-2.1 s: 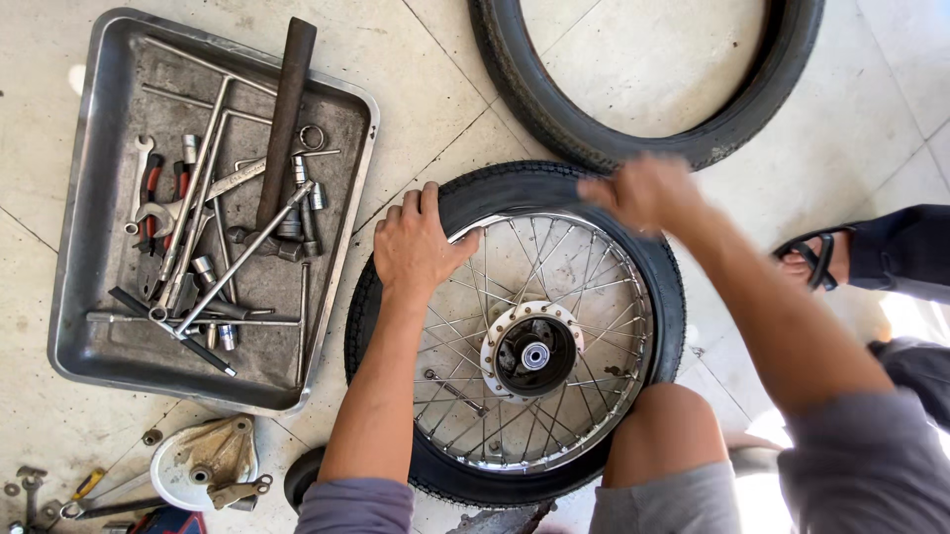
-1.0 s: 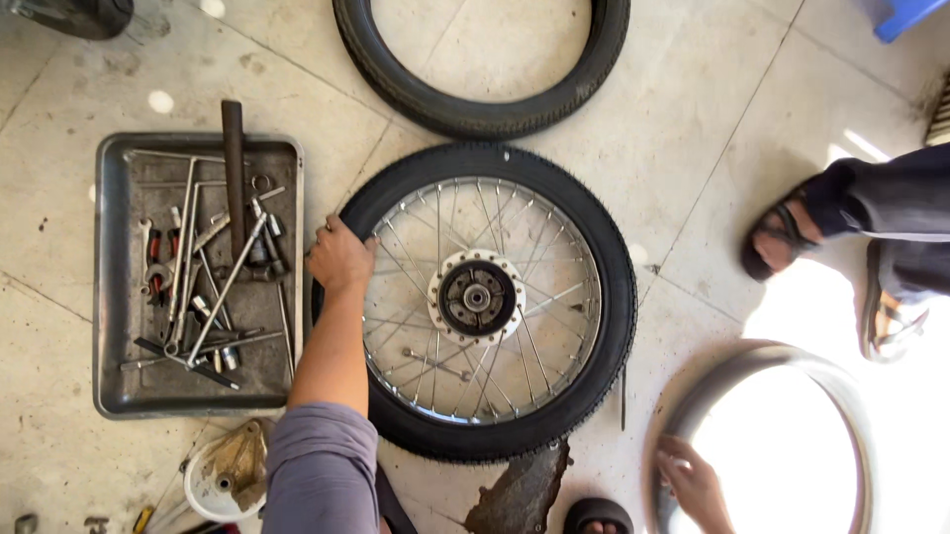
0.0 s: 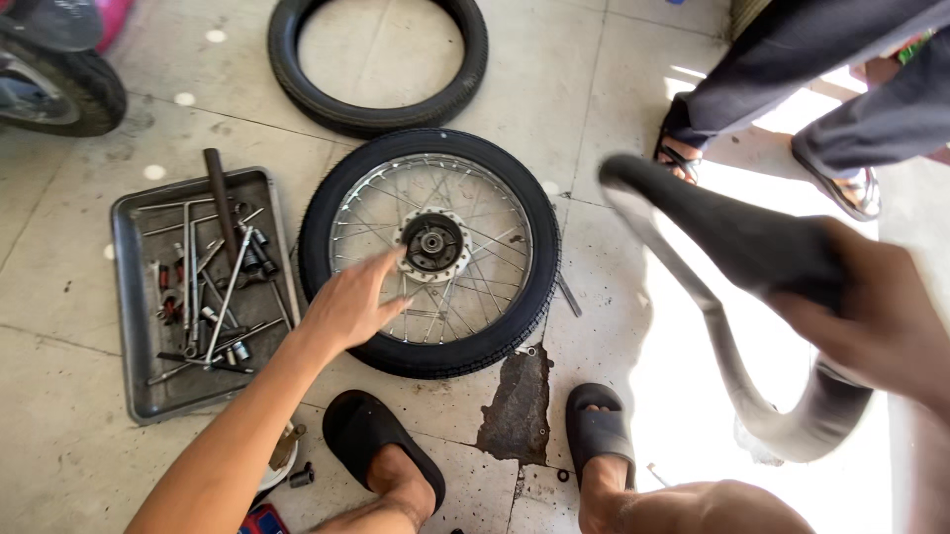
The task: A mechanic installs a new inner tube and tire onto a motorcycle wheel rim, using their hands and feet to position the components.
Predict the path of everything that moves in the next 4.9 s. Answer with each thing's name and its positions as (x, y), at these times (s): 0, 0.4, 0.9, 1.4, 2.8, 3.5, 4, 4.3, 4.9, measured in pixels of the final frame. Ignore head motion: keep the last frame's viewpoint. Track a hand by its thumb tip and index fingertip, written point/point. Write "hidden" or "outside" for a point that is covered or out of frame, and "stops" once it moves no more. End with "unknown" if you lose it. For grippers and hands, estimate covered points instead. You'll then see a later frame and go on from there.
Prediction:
black rubber inner tube: (742, 297) (559, 218) (466, 292) (459, 308) (459, 281) (451, 278) (447, 264) (444, 271) (411, 264)
small silver combination wrench: (423, 313) hidden hidden hidden hidden hidden (510, 279) (491, 302) (488, 289)
left hand: (416, 307)/(404, 252) (304, 199)/(284, 200) (368, 365)/(347, 345) (378, 369)/(355, 349) (373, 331)/(350, 316) (358, 328)/(337, 311) (333, 287)/(330, 264) (358, 322)/(344, 267) (343, 301)/(335, 258)
right hand: (778, 303)/(788, 275) (787, 316)/(796, 169) (576, 293)/(590, 301) (537, 360)/(548, 326) (457, 327)/(460, 334) (490, 331)/(494, 339) (542, 288)/(551, 293) (510, 336)/(523, 303) (499, 283)/(519, 289)

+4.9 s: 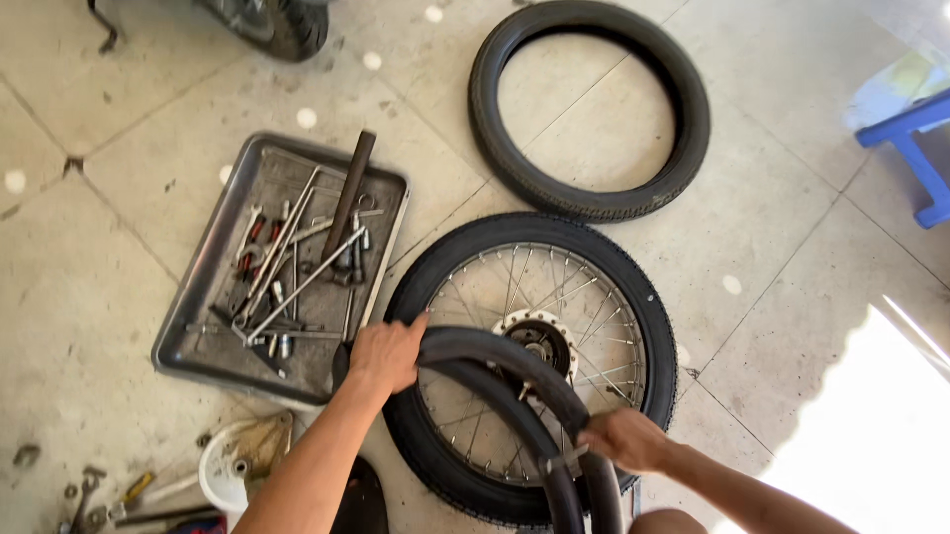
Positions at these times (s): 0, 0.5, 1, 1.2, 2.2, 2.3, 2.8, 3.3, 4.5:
black rubber inner tube: (497, 374) (507, 344) (480, 346) (475, 341) (497, 344) (499, 342) (493, 346) (496, 345) (489, 348)
small silver combination wrench: (564, 458) (567, 343) (544, 343) (556, 354) (512, 415) (526, 405) (518, 384) (532, 433) hidden
left hand: (409, 371)/(425, 318) (426, 328)/(437, 317) (420, 330)/(421, 323) (422, 336)/(417, 335) (421, 334)/(416, 336) (426, 332)/(418, 334) (425, 336)/(416, 335) (423, 334)/(417, 334) (431, 330)/(420, 325)
right hand: (575, 447)/(591, 459) (558, 363)/(559, 368) (531, 359)/(533, 354) (548, 363)/(545, 366) (532, 419)/(520, 408) (539, 407)/(539, 400) (546, 401)/(545, 393) (557, 408)/(546, 415) (531, 405)/(525, 401)

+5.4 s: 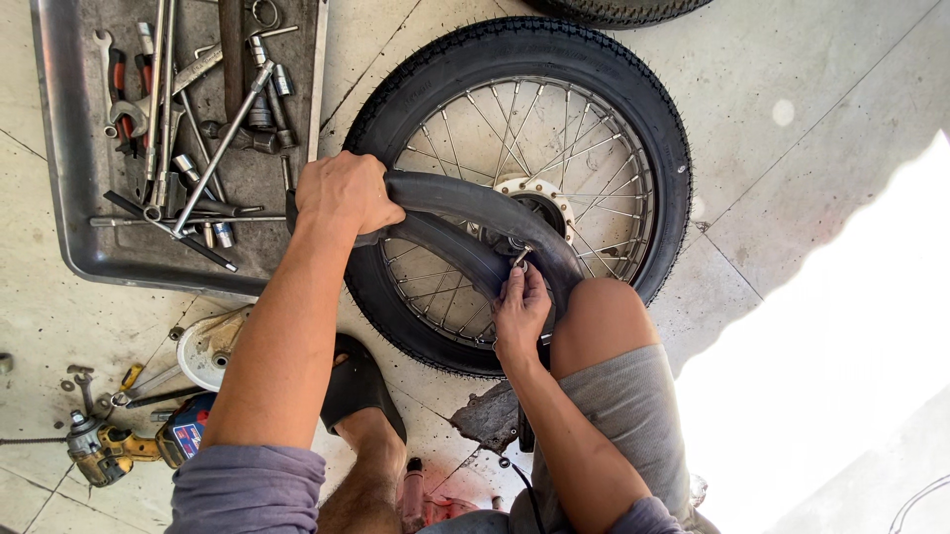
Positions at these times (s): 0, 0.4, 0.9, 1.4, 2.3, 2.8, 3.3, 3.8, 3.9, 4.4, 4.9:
left hand: (384, 208)/(376, 194) (387, 212)/(379, 194) (389, 211)/(380, 195) (392, 208)/(381, 192) (426, 274)/(493, 222) (437, 246)/(468, 206) (438, 233)/(465, 216) (437, 237)/(462, 220) (435, 241)/(462, 220) (430, 250)/(460, 222) (429, 253)/(458, 223)
right hand: (520, 276)/(513, 269) (523, 274)/(518, 267) (523, 272)/(519, 265) (523, 272)/(519, 265) (530, 264)/(527, 256) (531, 264)/(528, 256) (530, 267)/(528, 258) stops

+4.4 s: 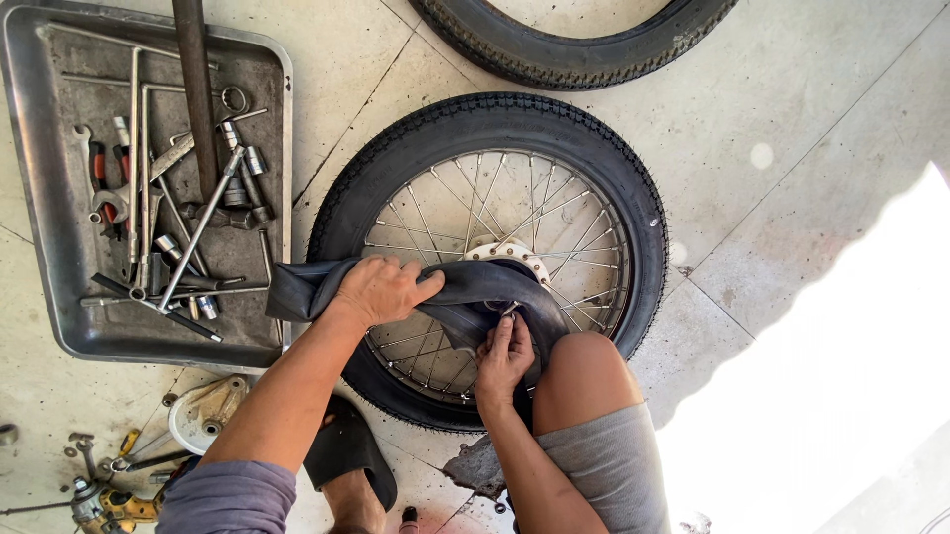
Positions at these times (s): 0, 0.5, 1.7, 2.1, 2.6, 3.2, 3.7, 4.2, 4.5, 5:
black rubber inner tube: (453, 289) (452, 292) (479, 300) (499, 349) (483, 380) outside (559, 515) (533, 432) (492, 284) (497, 296)
left hand: (411, 311)/(437, 285) (409, 314)/(435, 286) (414, 315)/(426, 274) (399, 343)/(383, 297) (345, 421)/(362, 401) outside (194, 478)/(171, 496) outside (312, 412)/(313, 376) (345, 350)/(315, 337)
right hand: (509, 327)/(505, 318) (509, 329)/(505, 322) (500, 321)/(491, 312) (623, 430)/(625, 416) (577, 426)/(637, 403) outside outside (834, 464)/(833, 488) (620, 433)/(623, 417) (586, 403)/(645, 384)

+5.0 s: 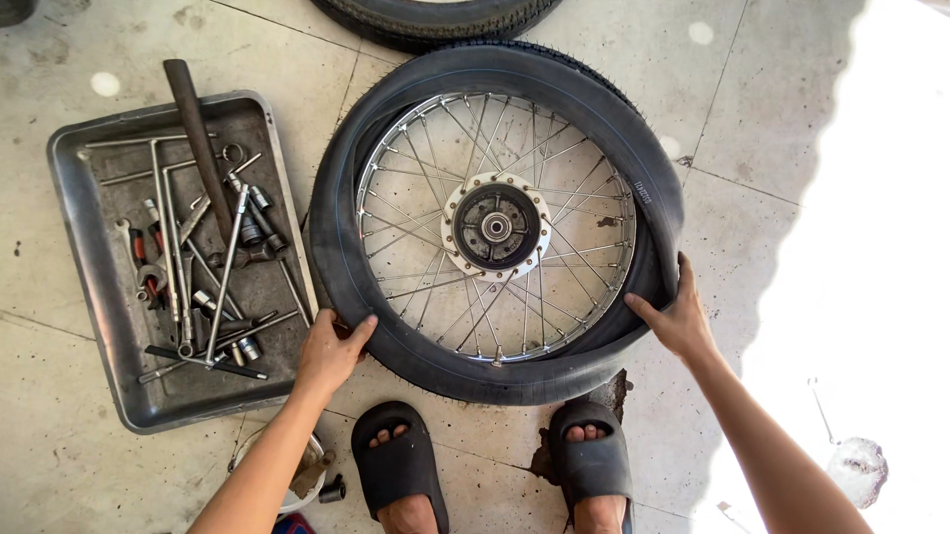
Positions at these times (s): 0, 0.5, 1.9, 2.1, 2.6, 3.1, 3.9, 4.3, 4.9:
black rubber inner tube: (497, 223) (497, 225) (509, 252) (516, 267) (495, 252) (472, 243) (475, 260) (501, 268) (485, 273)
left hand: (376, 323)/(349, 332) (368, 345)/(351, 340) (319, 355)/(321, 359) (305, 274)/(296, 269) (335, 248)/(304, 252) (282, 225)/(263, 208) (319, 213)/(291, 223) (353, 318)/(315, 327) (347, 226)/(301, 228)
right hand: (628, 292)/(684, 260) (623, 308)/(687, 271) (676, 234)/(720, 181) (701, 286)/(737, 248) (609, 306)/(675, 273) (617, 294)/(692, 254) (613, 323)/(680, 296) (620, 278)/(678, 233) (603, 336)/(668, 314)

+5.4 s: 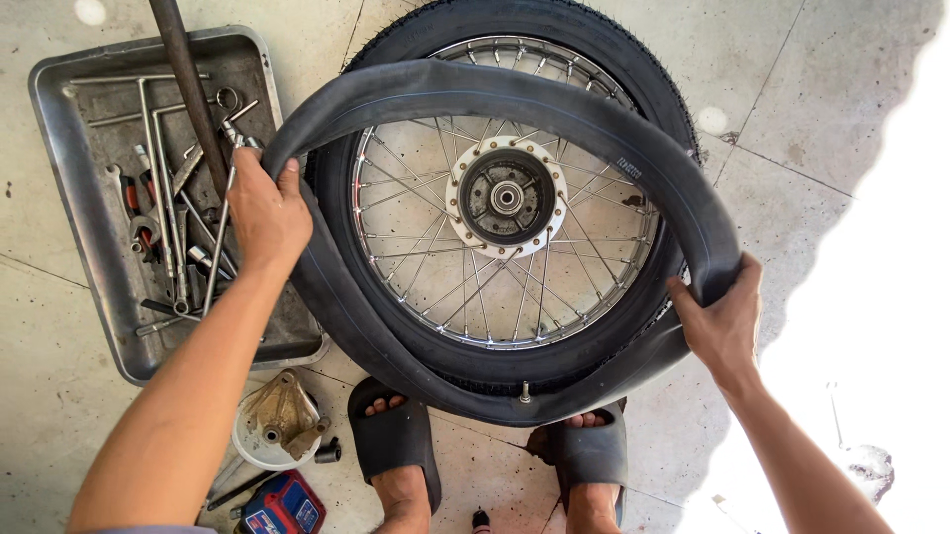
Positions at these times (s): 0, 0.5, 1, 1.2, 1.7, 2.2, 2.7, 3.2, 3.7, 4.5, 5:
black rubber inner tube: (502, 242) (505, 274) (505, 212) (516, 170) (512, 174) (515, 163) (516, 165) (515, 165) (507, 176) (510, 181) (516, 183)
left hand: (294, 173)/(270, 169) (281, 235)/(277, 246) (318, 122)/(297, 111) (313, 100)/(238, 38) (498, 375)/(513, 355) (491, 372)/(489, 348) (511, 386)/(512, 350) (505, 380)/(512, 340) (516, 392)/(520, 349) (526, 416)/(520, 353) (523, 416)/(525, 378)
right hand: (664, 289)/(723, 268) (746, 334)/(761, 309) (689, 195)/(710, 191) (695, 180)/(783, 122) (564, 363)/(567, 345) (533, 393)/(542, 352) (540, 398)/(541, 354) (549, 376)/(534, 337) (566, 385)/(548, 343) (577, 416)/(560, 348) (580, 431)/(576, 378)

